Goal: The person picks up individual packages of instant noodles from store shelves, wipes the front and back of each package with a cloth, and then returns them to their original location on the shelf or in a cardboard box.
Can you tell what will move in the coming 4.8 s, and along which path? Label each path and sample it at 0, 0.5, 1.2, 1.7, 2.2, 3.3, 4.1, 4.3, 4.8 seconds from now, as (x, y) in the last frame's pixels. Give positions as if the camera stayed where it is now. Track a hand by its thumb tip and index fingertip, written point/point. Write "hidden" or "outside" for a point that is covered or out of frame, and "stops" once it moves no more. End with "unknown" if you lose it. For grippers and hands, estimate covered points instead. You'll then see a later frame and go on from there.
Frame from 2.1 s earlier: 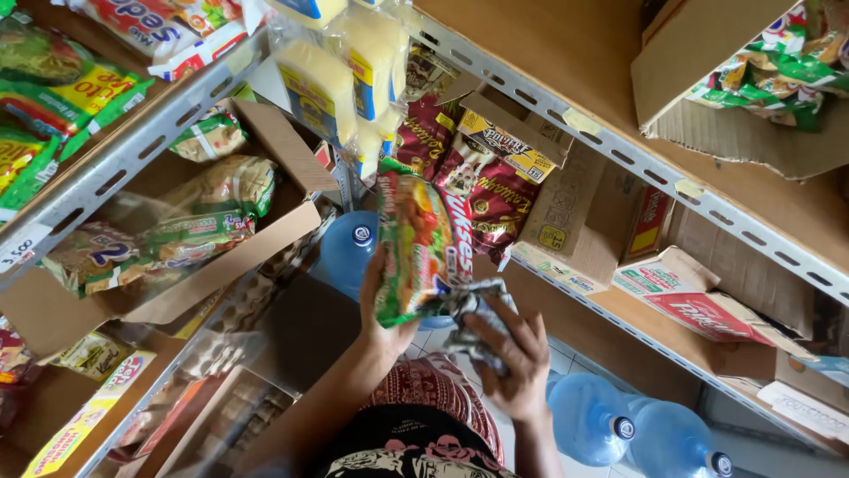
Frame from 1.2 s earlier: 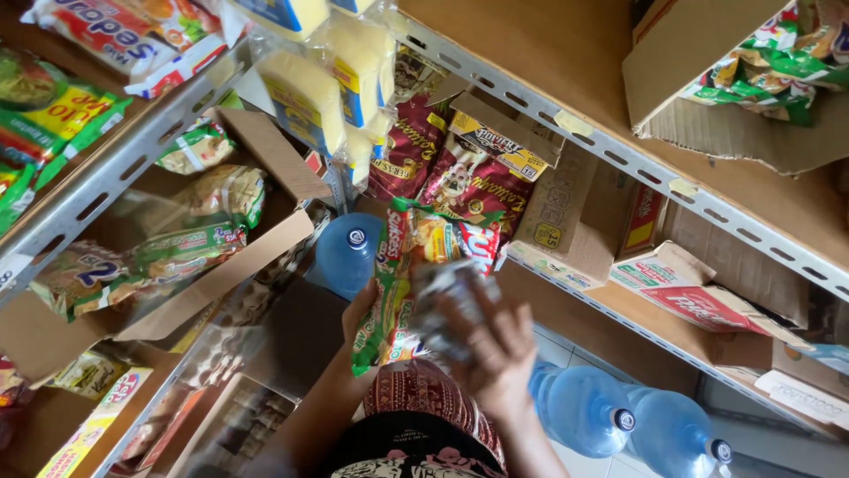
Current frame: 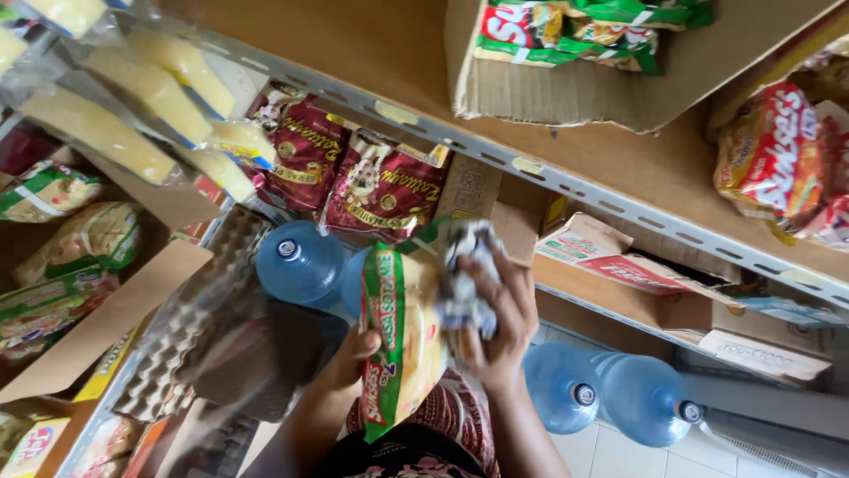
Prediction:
checkered grey cloth: (467, 279) (517, 302) (613, 339) (642, 346) (609, 341) (297, 345) (267, 300) (198, 342) (211, 345)
green Suksess noodle packet: (401, 332) (454, 272) outside hidden hidden hidden hidden hidden hidden
green Suksess noodle packet: (50, 305) (50, 305) (50, 305) (50, 305) (50, 305) (50, 305) (132, 310) (194, 274) (193, 274)
left hand: (367, 336)/(402, 311) (407, 282)/(464, 275) outside unknown
right hand: (451, 321)/(458, 269) (509, 341)/(517, 295) (606, 346)/(620, 311) (637, 350)/(653, 318) (605, 347)/(614, 311) (297, 347)/(264, 313) (283, 307)/(254, 268) (228, 346)/(166, 324) (250, 358)/(199, 327)

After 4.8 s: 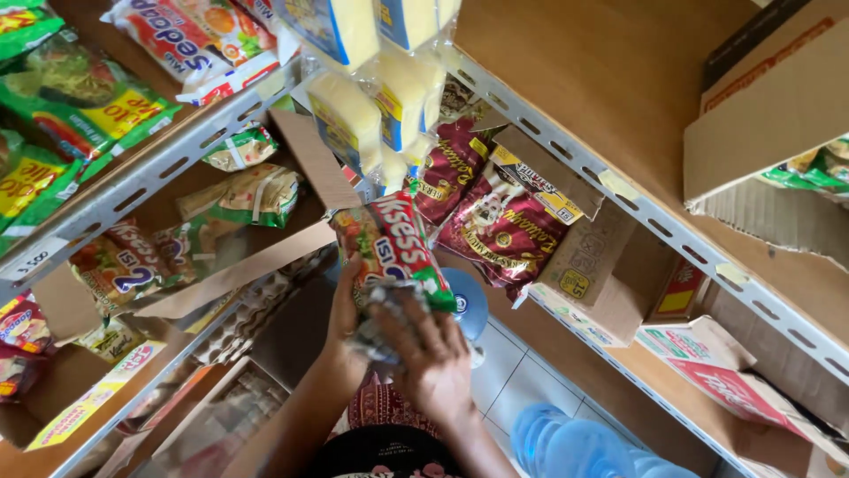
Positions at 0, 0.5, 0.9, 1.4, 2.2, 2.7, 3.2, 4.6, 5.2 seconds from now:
checkered grey cloth: (389, 319) (408, 350) (480, 272) (461, 292) (441, 316) (393, 348) (526, 321) (731, 464) (725, 455)
green Suksess noodle packet: (393, 252) (383, 242) (420, 280) (421, 300) (413, 275) (410, 271) (410, 302) (645, 435) (653, 408)
left hand: (364, 261)/(397, 244) (366, 265)/(385, 248) (425, 328)/(408, 263) (439, 343)/(414, 270) (406, 324)/(393, 274) (389, 332)/(374, 286) (388, 345)/(363, 292) (589, 419)/(588, 369) (590, 375)/(596, 355)
right hand: (407, 344)/(393, 301) (420, 374)/(397, 337) (449, 303)/(470, 256) (442, 303)/(456, 270) (449, 339)/(457, 311) (404, 366)/(399, 323) (520, 338)/(539, 292) (714, 472)/(737, 440) (696, 468)/(724, 423)

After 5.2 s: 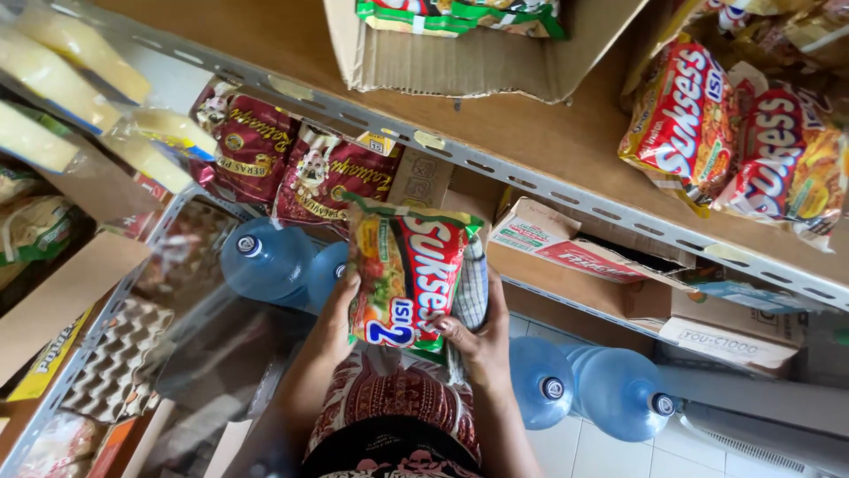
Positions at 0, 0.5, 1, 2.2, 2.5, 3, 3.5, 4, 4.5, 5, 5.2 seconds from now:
checkered grey cloth: (470, 292) (426, 310) (416, 318) (456, 271) (453, 282) (518, 301) (468, 298) (461, 308) (500, 307) (505, 268) (409, 290)
green Suksess noodle packet: (409, 279) (408, 261) (394, 256) (410, 285) (403, 284) (468, 275) (409, 276) (363, 225) (420, 257) (412, 261) (420, 242)
left hand: (350, 275)/(371, 254) (389, 291)/(380, 248) (346, 261)/(393, 249) (372, 284)/(418, 257) (383, 296)/(396, 257) (394, 296)/(368, 217) (382, 282)/(391, 244) (346, 261)/(336, 220) (309, 270)/(371, 248) (387, 278)/(395, 259) (378, 281)/(387, 271)
right hand: (440, 316)/(470, 264) (427, 327)/(426, 297) (429, 330)/(418, 297) (448, 306)/(443, 274) (445, 307)/(451, 273) (491, 318)/(509, 266) (458, 317)/(469, 281) (453, 310)/(460, 286) (487, 287)/(495, 251) (481, 271)/(509, 233) (421, 311)/(416, 279)

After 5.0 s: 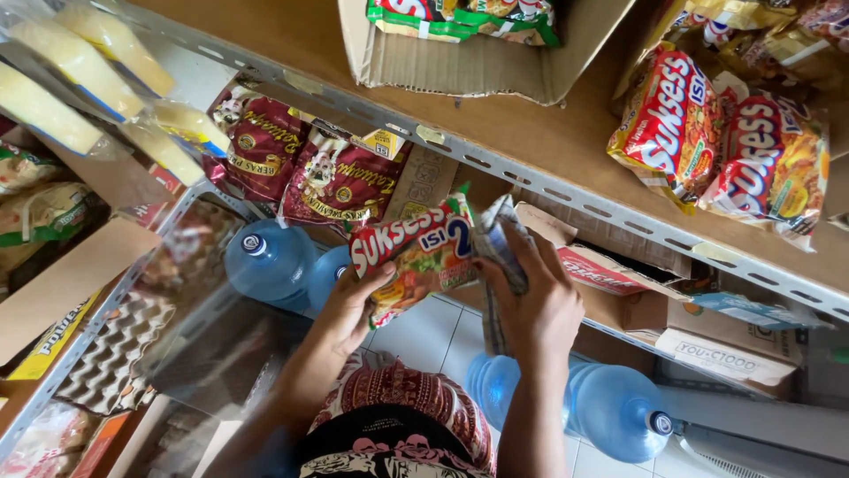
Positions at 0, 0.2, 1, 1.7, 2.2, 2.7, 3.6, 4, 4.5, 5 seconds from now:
checkered grey cloth: (501, 259) (410, 278) (429, 302) (487, 323) (438, 322) (425, 310) (200, 338) (234, 299) (181, 336) (147, 289)
green Suksess noodle packet: (414, 255) (422, 239) (446, 85) outside outside outside hidden hidden hidden hidden
green Suksess noodle packet: hidden hidden hidden hidden hidden hidden outside outside outside (16, 332)
left hand: (389, 271)/(398, 255) (381, 277)/(391, 269) (377, 138)/(408, 114) outside outside unknown
right hand: (478, 261)/(506, 225) (421, 300)/(416, 268) (426, 331)/(423, 295) (478, 341)/(488, 305) (438, 345)/(437, 311) (423, 336)/(419, 302) (203, 326)/(181, 302) (231, 290)/(227, 265) (179, 324)/(166, 299) (127, 291)/(136, 244)

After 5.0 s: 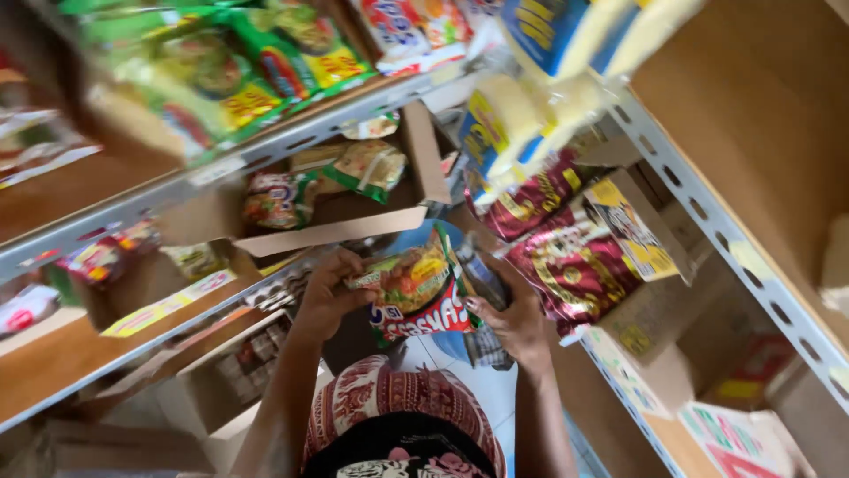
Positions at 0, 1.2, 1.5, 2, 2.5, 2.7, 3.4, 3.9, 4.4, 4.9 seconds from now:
checkered grey cloth: (484, 303) (818, 440) (790, 471) outside outside outside outside outside outside outside
green Suksess noodle packet: (418, 292) (652, 416) outside outside outside outside outside outside outside outside
left hand: (369, 297)/(352, 273) (594, 427)/(593, 329) outside/(651, 396) (667, 456)/(627, 392) (652, 474)/(672, 427) (646, 471)/(668, 434) outside outside/(618, 442) outside outside
right hand: (474, 296)/(494, 257) (753, 450)/(803, 433) outside/(792, 477) outside outside outside outside outside outside outside

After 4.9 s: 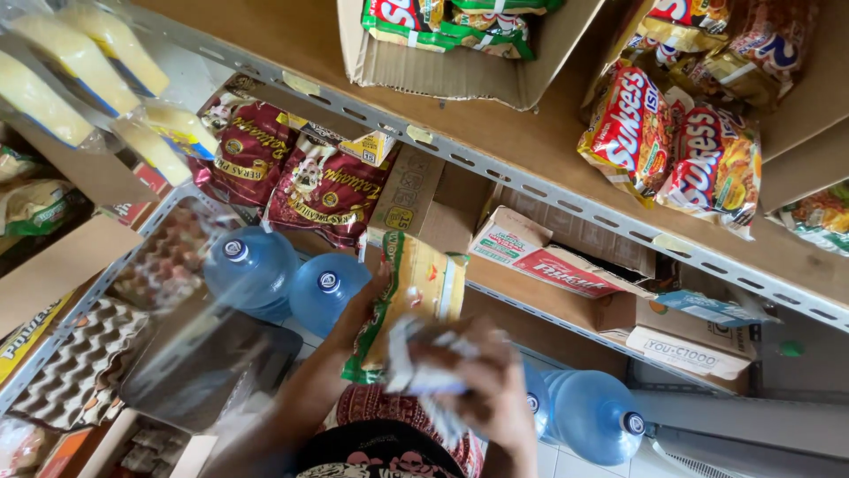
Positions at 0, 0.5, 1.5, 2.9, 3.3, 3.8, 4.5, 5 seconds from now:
checkered grey cloth: (427, 365) (447, 276) (463, 286) (409, 357) (454, 321) (476, 342) (474, 281) (511, 262)
green Suksess noodle packet: (405, 305) (395, 289) (397, 302) (387, 272) (374, 285) (434, 254) (410, 281) (430, 299)
left hand: (389, 267)/(422, 269) (358, 258)/(404, 251) (383, 339)/(385, 264) (314, 257)/(370, 242) (323, 277)/(364, 253) (353, 230)/(369, 224) (369, 274)/(407, 262) (395, 298)/(417, 269)
right hand: (431, 387)/(428, 347) (432, 306)/(432, 272) (453, 305)/(449, 270) (398, 365)/(381, 351) (450, 315)/(458, 286) (473, 329)/(490, 294) (437, 308)/(466, 270) (504, 268)/(543, 254)

